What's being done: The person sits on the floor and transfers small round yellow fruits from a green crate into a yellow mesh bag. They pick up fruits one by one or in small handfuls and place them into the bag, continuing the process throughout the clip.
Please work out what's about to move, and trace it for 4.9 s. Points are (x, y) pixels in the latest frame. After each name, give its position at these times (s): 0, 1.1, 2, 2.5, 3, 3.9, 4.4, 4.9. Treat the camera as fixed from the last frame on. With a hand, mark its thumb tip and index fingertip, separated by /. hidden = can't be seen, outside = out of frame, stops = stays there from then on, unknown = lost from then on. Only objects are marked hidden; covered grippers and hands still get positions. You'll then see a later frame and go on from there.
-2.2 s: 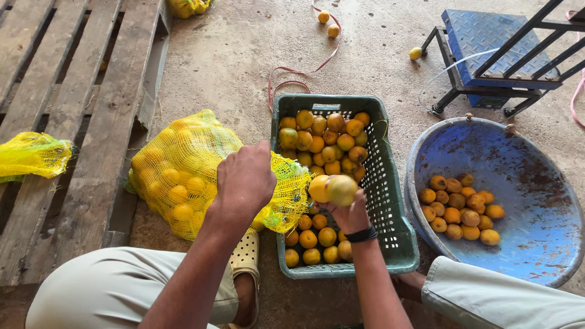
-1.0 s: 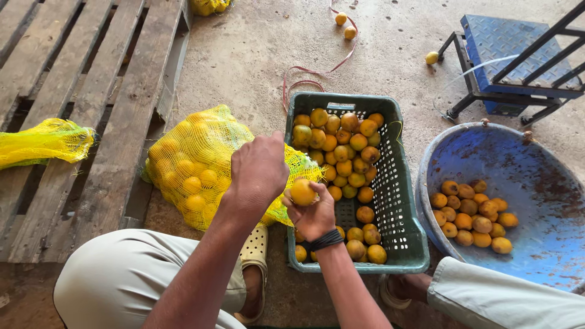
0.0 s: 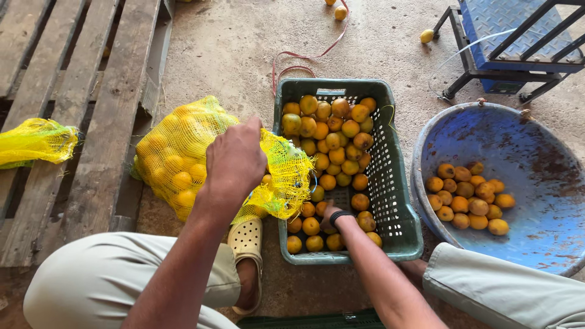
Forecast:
yellow mesh bag of fruit: (197, 160) (199, 164) (191, 164) (193, 164) (198, 158) (206, 147) (201, 155) (196, 158)
pale orange fruit: hidden hidden hidden hidden hidden (351, 210) (348, 183) (341, 167)
left hand: (249, 148)/(252, 140) (257, 150)/(261, 145) (265, 151)/(265, 144) (262, 150)/(265, 142) stops
right hand: (318, 225)/(331, 194) (314, 165)/(313, 160) (290, 148)/(260, 149) (331, 166)/(312, 176) (353, 201)/(358, 188) (343, 209)/(349, 198) (349, 166)/(345, 169) (352, 153)/(332, 159)

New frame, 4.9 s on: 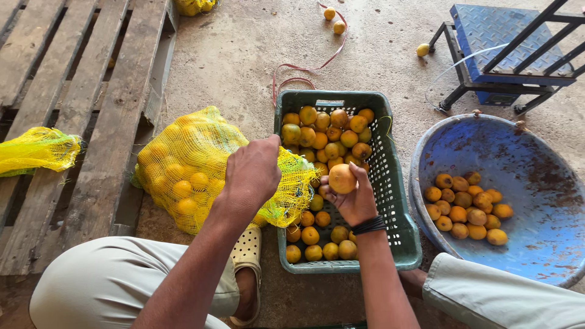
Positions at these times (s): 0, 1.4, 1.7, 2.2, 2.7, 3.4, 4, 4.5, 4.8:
pale orange fruit: (342, 178) (283, 180) hidden hidden hidden hidden hidden hidden hidden
greenish-yellow fruit: hidden hidden hidden hidden hidden hidden (331, 183) (322, 186) (284, 179)
blemished orange fruit: hidden hidden hidden hidden hidden hidden (342, 199) (325, 212) (300, 197)
left hand: (265, 159)/(270, 157) (266, 157)/(268, 152) (258, 159)/(265, 153) (258, 157)/(263, 152) (276, 139)/(283, 136) (269, 136)/(274, 134) (279, 141)/(285, 139) (278, 146)/(283, 143) (273, 145)/(278, 141)
right hand: (353, 165)/(333, 171) (308, 169)/(288, 166) (329, 171)/(318, 176) (323, 221)/(328, 208) (318, 223)/(325, 216) (322, 203)/(326, 196) (344, 175)/(329, 181) (322, 185)/(311, 175) (303, 165)/(290, 174)

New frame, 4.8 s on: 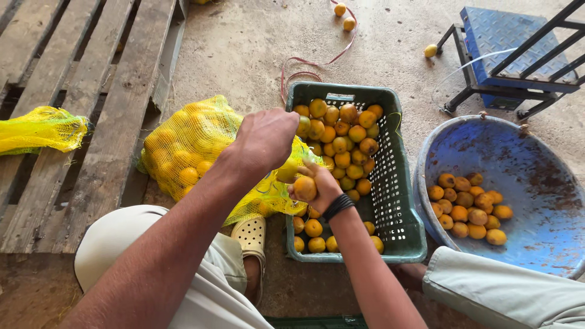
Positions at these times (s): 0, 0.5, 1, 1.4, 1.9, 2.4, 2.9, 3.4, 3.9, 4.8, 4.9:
yellow mesh bag of fruit: (210, 157) (209, 159) (208, 159) (212, 155) (215, 151) (213, 142) (214, 148) (213, 158) (223, 167) (218, 151) (219, 154)
blemished orange fruit: (304, 188) (311, 172) (309, 178) (501, 210) (495, 236) stops
orange-yellow fruit: hidden hidden hidden hidden hidden (331, 181) (347, 181) (285, 162) hidden hidden hidden
left hand: (282, 135)/(287, 131) (279, 138)/(285, 132) (277, 137)/(282, 134) (274, 139)/(279, 138) (276, 144)/(281, 139) (278, 155)/(284, 150) (270, 152)/(273, 146) (270, 139)/(269, 131) (249, 109)/(252, 115) (269, 113)/(267, 116) (273, 114)/(270, 116)
right hand: (307, 158)/(293, 166) (326, 163)/(302, 162) (323, 166)/(301, 173) (458, 184)/(459, 166) (314, 199)/(315, 195) (329, 170)/(327, 168) (351, 173)/(334, 166) (303, 144)/(287, 147) (319, 174)/(315, 180) (305, 220)/(306, 204) (312, 216)/(313, 199)

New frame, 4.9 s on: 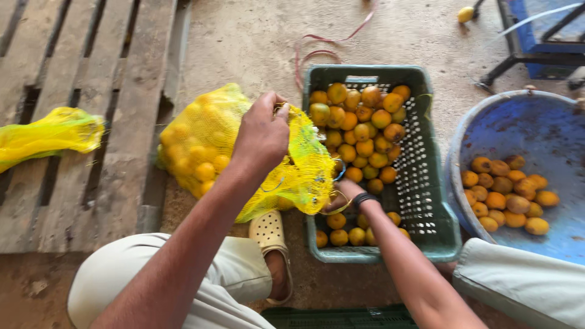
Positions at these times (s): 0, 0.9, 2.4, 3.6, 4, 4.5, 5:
yellow mesh bag of fruit: (230, 154) (235, 166) (230, 167) (237, 163) (235, 164) (235, 162) (234, 155)
brown-spotted orange fruit: hidden (462, 196) (384, 162) (454, 163) (574, 206) (530, 165) (530, 165)
left hand: (286, 106)/(283, 108) (278, 103)/(274, 107) (282, 108)/(277, 112) (286, 113)/(285, 119) (286, 114)/(285, 119) (289, 118)/(286, 121) (293, 120)/(290, 125)
right hand: (330, 206)/(330, 187) (437, 172)/(395, 158) (380, 148)/(365, 144) (446, 145)/(427, 145) (548, 197)/(539, 154) (353, 197)/(363, 184) (363, 237)/(372, 225)

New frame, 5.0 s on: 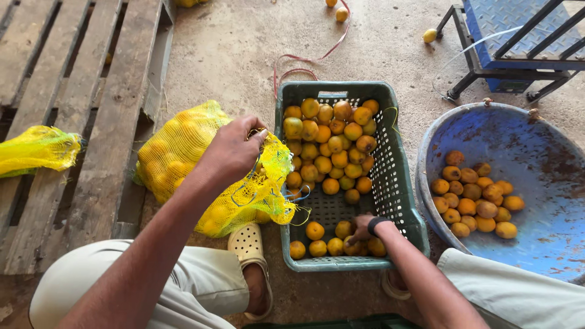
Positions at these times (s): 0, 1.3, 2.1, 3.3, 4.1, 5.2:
brownish orange fruit: (352, 245) (304, 192) (364, 151) (481, 215) stops
blemished yellow fruit: hidden (319, 208) (372, 178) (396, 175) (329, 167) (477, 240)
right hand: (349, 248)/(358, 235) (314, 181)/(298, 163) (383, 151)/(368, 146) (428, 164)/(399, 152) (341, 161)/(324, 161) (319, 242)/(317, 232)

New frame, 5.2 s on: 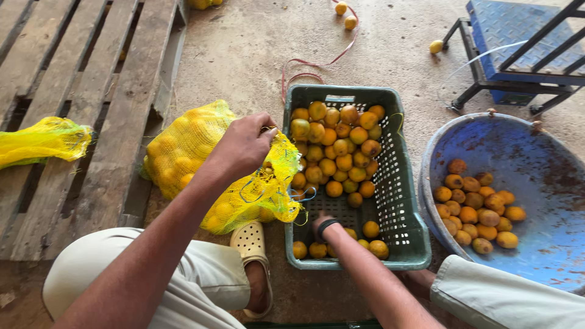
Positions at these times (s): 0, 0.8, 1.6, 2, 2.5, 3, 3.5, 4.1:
bright orange-yellow fruit: hidden (334, 181) (306, 182) (282, 173) hidden hidden hidden hidden
yellow fruit: (317, 249) (317, 249) (317, 249) (317, 249) (317, 249) (316, 250) (323, 247) (350, 157)
left hand: (275, 130)/(272, 131) (273, 128)/(271, 130) (275, 127)/(273, 130) (275, 132)/(273, 134) (264, 120)/(268, 116) (266, 119)/(273, 118) (269, 124)/(279, 119) (272, 125)/(283, 120)
right hand: (321, 242)/(320, 232) (345, 177)/(332, 164) (302, 175)/(298, 176) (291, 161)/(276, 159) (314, 193)/(318, 199) (323, 262)/(313, 243) (325, 255)/(317, 236) (360, 163)/(352, 145)

